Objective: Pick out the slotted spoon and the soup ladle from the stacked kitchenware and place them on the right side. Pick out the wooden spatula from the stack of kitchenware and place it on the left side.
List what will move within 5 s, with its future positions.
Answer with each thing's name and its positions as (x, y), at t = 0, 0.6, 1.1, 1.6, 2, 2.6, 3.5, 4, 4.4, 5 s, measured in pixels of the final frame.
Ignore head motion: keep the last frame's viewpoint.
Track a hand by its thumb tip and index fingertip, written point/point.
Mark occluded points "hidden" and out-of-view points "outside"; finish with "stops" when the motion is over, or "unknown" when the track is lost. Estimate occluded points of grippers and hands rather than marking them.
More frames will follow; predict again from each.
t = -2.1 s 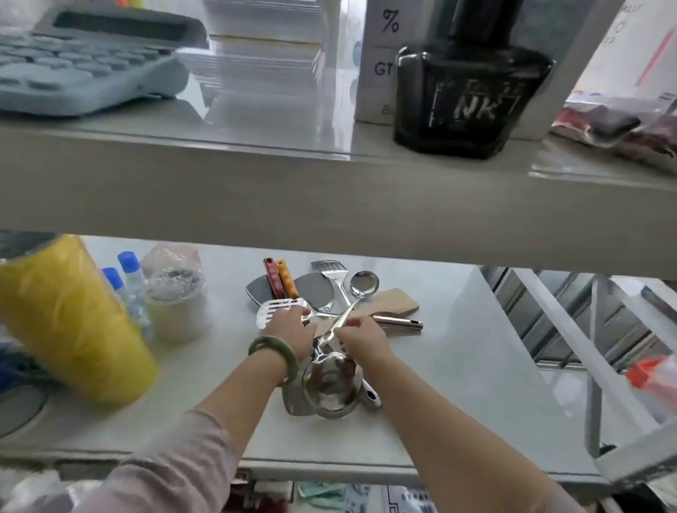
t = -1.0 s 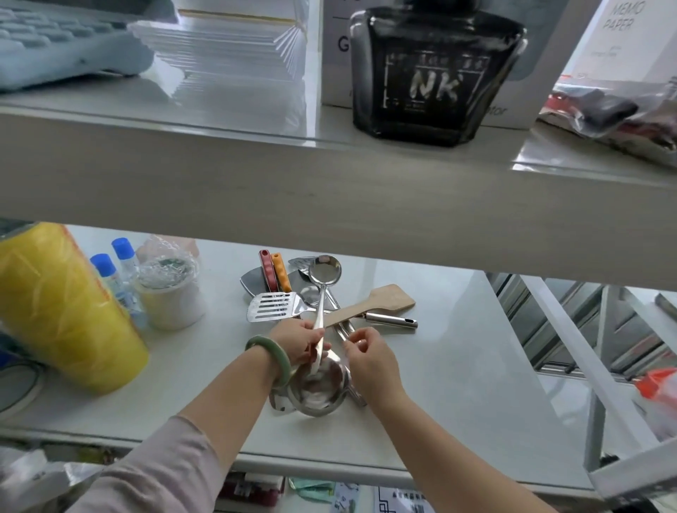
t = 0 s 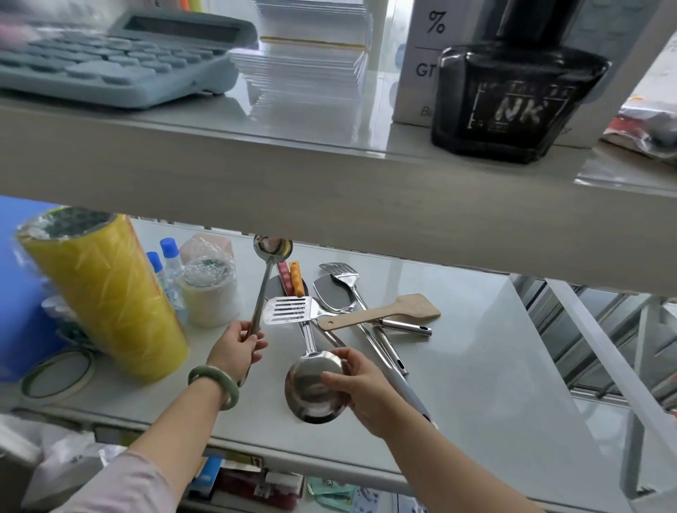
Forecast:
small steel ladle-shaped spoon: (261, 296) (286, 282) (294, 283) (330, 316) (340, 316) (445, 330) (518, 351) (516, 344) (506, 346) (506, 346)
steel soup ladle with orange handle: (308, 336) (313, 338) (366, 351) (364, 328) (366, 317) (454, 326) (511, 347) (505, 340) (504, 349) (504, 349)
wooden spatula: (379, 313) (379, 313) (379, 313) (379, 313) (379, 313) (379, 313) (379, 313) (379, 313) (379, 313) (389, 324)
left hand: (252, 333)/(258, 326) (282, 306)/(291, 298) (278, 318)/(284, 315) (287, 335)/(295, 333) (299, 338)/(302, 334) (433, 355)/(433, 346) (518, 419)/(507, 395) (407, 347)/(415, 330) (292, 324)/(307, 305) (355, 344)/(351, 319)
right hand: (317, 380)/(321, 358) (332, 391)/(332, 366) (420, 354)/(397, 351) (426, 307)/(406, 304) (436, 290)/(413, 294) (426, 333)/(419, 344) (503, 363)/(502, 362) (487, 346)/(495, 323) (412, 332)/(404, 311) (389, 351)/(392, 338)

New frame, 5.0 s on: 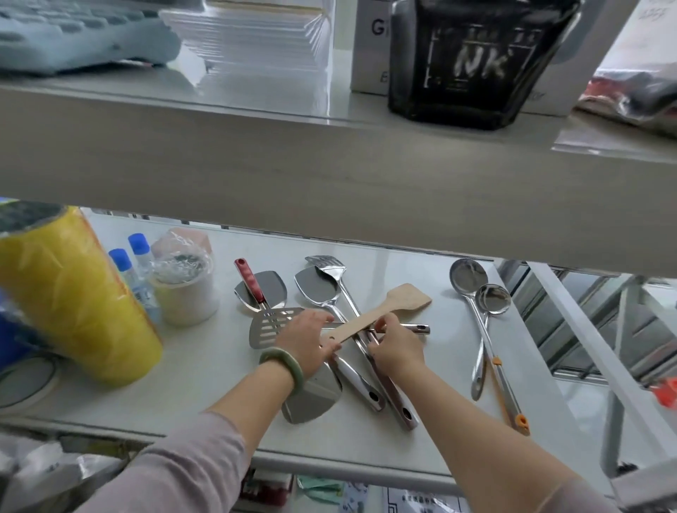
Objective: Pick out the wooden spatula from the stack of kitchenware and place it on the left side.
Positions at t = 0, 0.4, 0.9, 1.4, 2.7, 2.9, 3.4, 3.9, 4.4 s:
wooden spatula: (373, 315) (376, 307) (375, 311) (264, 291) (282, 303) (282, 303) (282, 303) (278, 307) (272, 293)
all-steel turner: (323, 350) (323, 350) (323, 350) (323, 350) (323, 350) (323, 350) (323, 350) (326, 319) (331, 310)
slotted steel frying spatula: (338, 327) (351, 323) (361, 324) (343, 328) (440, 328) (457, 324) (461, 320) (457, 324) (457, 324)
slotted steel frying spatula: (353, 305) (371, 307) (378, 308) (378, 308) (428, 320) (440, 318) stops
left hand: (338, 337)/(334, 312) (340, 321)/(350, 301) (326, 318)/(339, 309) (245, 311)/(252, 317) (428, 362)/(435, 353) (444, 376)/(456, 364) (442, 381)/(456, 363) (259, 331)/(262, 310) (244, 316)/(243, 314)
right hand: (373, 342)/(377, 329) (394, 339)/(395, 325) (424, 351)/(420, 307) (416, 348)/(396, 297) (427, 350)/(425, 354) (449, 355)/(447, 356) (450, 353)/(455, 332) (366, 340)/(364, 315) (374, 322)/(365, 311)

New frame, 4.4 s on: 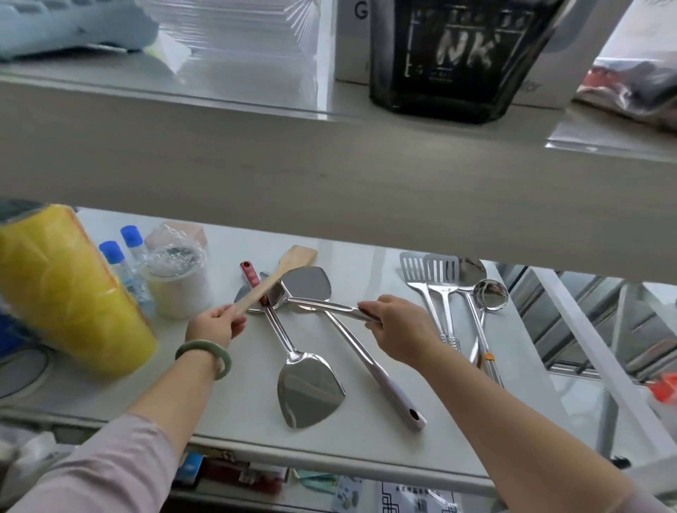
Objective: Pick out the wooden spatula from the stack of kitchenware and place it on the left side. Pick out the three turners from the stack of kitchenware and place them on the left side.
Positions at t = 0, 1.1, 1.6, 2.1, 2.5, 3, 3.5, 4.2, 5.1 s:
steel turner with red-backed handle: (286, 342) (314, 315) (326, 325) (291, 308) (248, 298) (302, 355) (315, 336) (328, 329) (408, 323)
all-steel turner: (323, 306) (345, 315) (341, 318) (354, 318) (352, 317) (317, 334) (329, 326) (324, 344) (399, 322)
all-steel turner: (354, 345) (354, 345) (354, 345) (354, 345) (354, 345) (354, 345) (354, 345) (383, 329) (400, 315)
left hand: (237, 310)/(236, 308) (313, 323)/(306, 313) (328, 352)/(345, 342) (287, 299)/(300, 285) (201, 266)/(205, 268) (274, 312)/(280, 313) (328, 321)/(334, 336) (343, 335)/(340, 336) (411, 324)/(400, 325)
right hand: (368, 317)/(358, 306) (372, 355)/(365, 347) (358, 363)/(351, 343) (371, 358)/(367, 338) (366, 358)/(359, 345) (322, 388)/(324, 366) (325, 381)/(331, 352) (381, 356)/(377, 349) (430, 357)/(420, 348)

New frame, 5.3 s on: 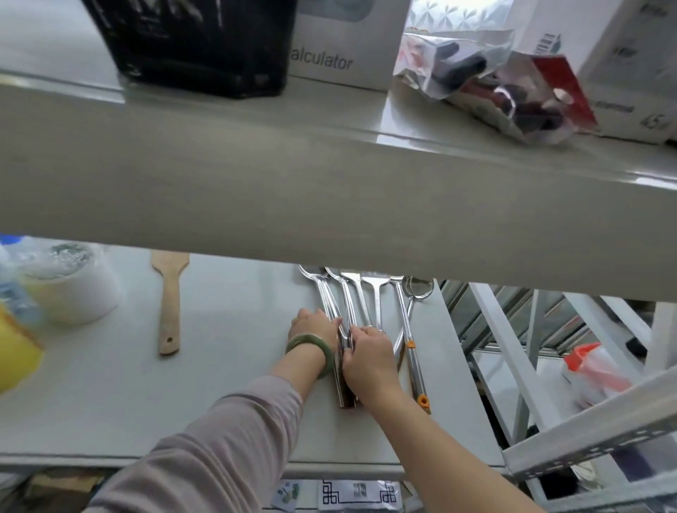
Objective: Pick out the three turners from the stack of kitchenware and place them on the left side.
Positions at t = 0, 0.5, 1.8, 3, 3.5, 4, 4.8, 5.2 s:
wooden spatula: (170, 294) (164, 298) (325, 322) (330, 318) stops
steel turner with red-backed handle: (344, 315) (347, 316) (347, 316) (351, 316) (348, 308) (316, 298) (198, 314) (212, 311)
all-steel turner: (333, 312) (338, 316) (338, 316) (344, 314) (339, 310) (303, 300) (177, 317) (171, 325)
all-steel turner: (325, 308) (331, 318) (331, 318) (340, 315) (333, 308) (295, 299) (171, 312) (152, 308)
slotted steel frying spatula: (378, 312) (381, 311) (390, 329) stops
left hand: (334, 313)/(319, 318) (178, 324)/(144, 313) (339, 365)/(322, 358) (364, 343)/(355, 333) (350, 330)/(336, 317) (306, 318)/(292, 303) (150, 338)/(155, 329) (129, 342)/(123, 324)
right hand: (352, 345)/(349, 336) (359, 340)/(368, 318) (424, 366)/(416, 359) (368, 341)/(368, 346) (354, 328)/(352, 326) (311, 324)/(299, 318) (150, 343)/(154, 336) (170, 342)/(175, 354)

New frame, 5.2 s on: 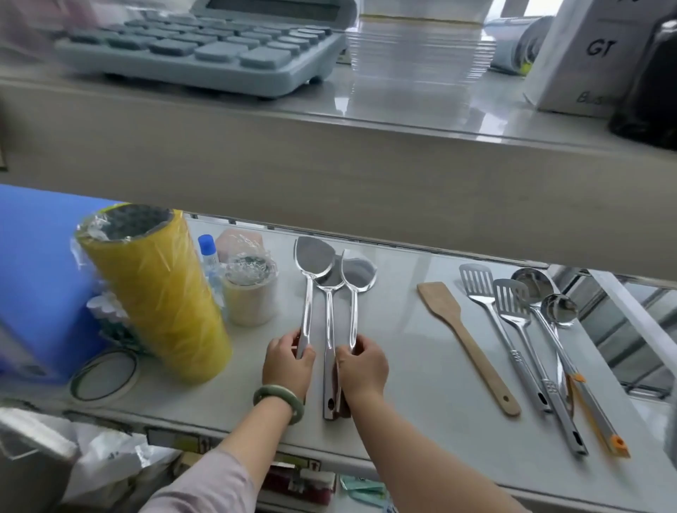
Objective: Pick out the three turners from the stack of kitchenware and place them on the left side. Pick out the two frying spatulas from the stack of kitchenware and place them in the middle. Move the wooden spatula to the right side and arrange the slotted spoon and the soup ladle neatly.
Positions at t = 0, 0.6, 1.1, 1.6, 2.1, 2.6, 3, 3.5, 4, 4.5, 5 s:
small steel ladle-shaped spoon: (559, 351) (559, 351) (559, 351) (559, 351) (559, 351) (559, 351) (559, 351) (559, 351) (559, 351) (574, 347) (533, 326)
steel soup ladle with orange handle: (565, 354) (565, 354) (565, 354) (565, 354) (565, 354) (565, 354) (565, 354) (565, 354) (555, 353) (565, 347) (522, 326)
wooden spatula: (467, 343) (467, 343) (467, 343) (467, 343) (467, 343) (467, 343) (467, 343) (501, 349) (530, 359) (593, 368) (673, 373)
all-steel turner: (307, 315) (292, 323) stops
slotted steel frying spatula: (537, 362) (537, 362) (537, 362) (536, 359) (537, 348) (458, 325) (442, 331) (436, 334) stops
slotted steel frying spatula: (504, 335) (504, 335) (504, 335) (503, 339) (509, 334) (440, 312) (396, 329) (402, 330) stops
left hand: (308, 344)/(297, 328) (303, 350)/(284, 338) (500, 374)/(489, 335) (528, 401)/(528, 362) (540, 375)/(535, 363) (460, 352)/(466, 331) (408, 377)/(412, 356) (431, 372)/(422, 345) (528, 403)/(500, 356) (553, 412)/(529, 365) (520, 372)/(519, 355)
right hand: (340, 348)/(343, 359) (381, 341)/(392, 329) (562, 390)/(553, 368) (555, 395)/(554, 386) (543, 378)/(535, 380) (463, 347)/(459, 351) (444, 358)/(458, 370) (503, 364)/(503, 344) (555, 378)/(568, 386) (573, 390)/(585, 398) (530, 369)/(536, 371)

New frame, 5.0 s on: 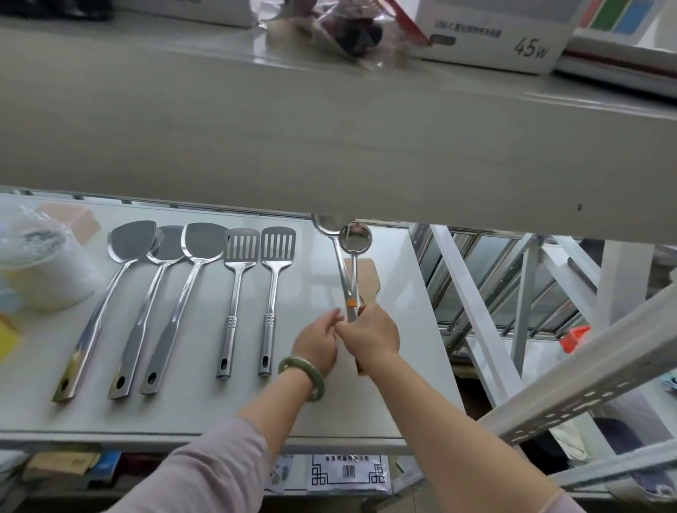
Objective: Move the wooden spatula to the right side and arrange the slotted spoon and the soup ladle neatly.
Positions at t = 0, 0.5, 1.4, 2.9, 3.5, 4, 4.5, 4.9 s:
small steel ladle-shaped spoon: (355, 280) (332, 303) (350, 302) (313, 306) stops
steel soup ladle with orange handle: (345, 281) (319, 304) (328, 304) (296, 307) stops
wooden spatula: (369, 297) (369, 297) (369, 311) (338, 324) stops
steel turner with red-backed handle: (179, 305) (179, 305) (179, 305) (175, 302) (179, 303) (226, 300) (193, 303) (191, 306)
all-steel turner: (98, 308) (98, 308) (98, 308) (90, 305) (79, 302) (79, 302) (79, 302) (65, 305)
left hand: (333, 326)/(340, 310) (320, 317)/(316, 312) (340, 338)/(335, 307) (97, 345)/(101, 308) (144, 335)/(147, 313) (146, 344)/(145, 312) (140, 346)/(139, 314) (104, 338)/(112, 317)
right hand: (337, 321)/(350, 322) (323, 326)/(330, 334) (355, 341)/(357, 310) (121, 354)/(140, 312) (155, 336)/(181, 306) (208, 331)/(229, 304) (176, 337)/(200, 304) (192, 317)/(215, 294)

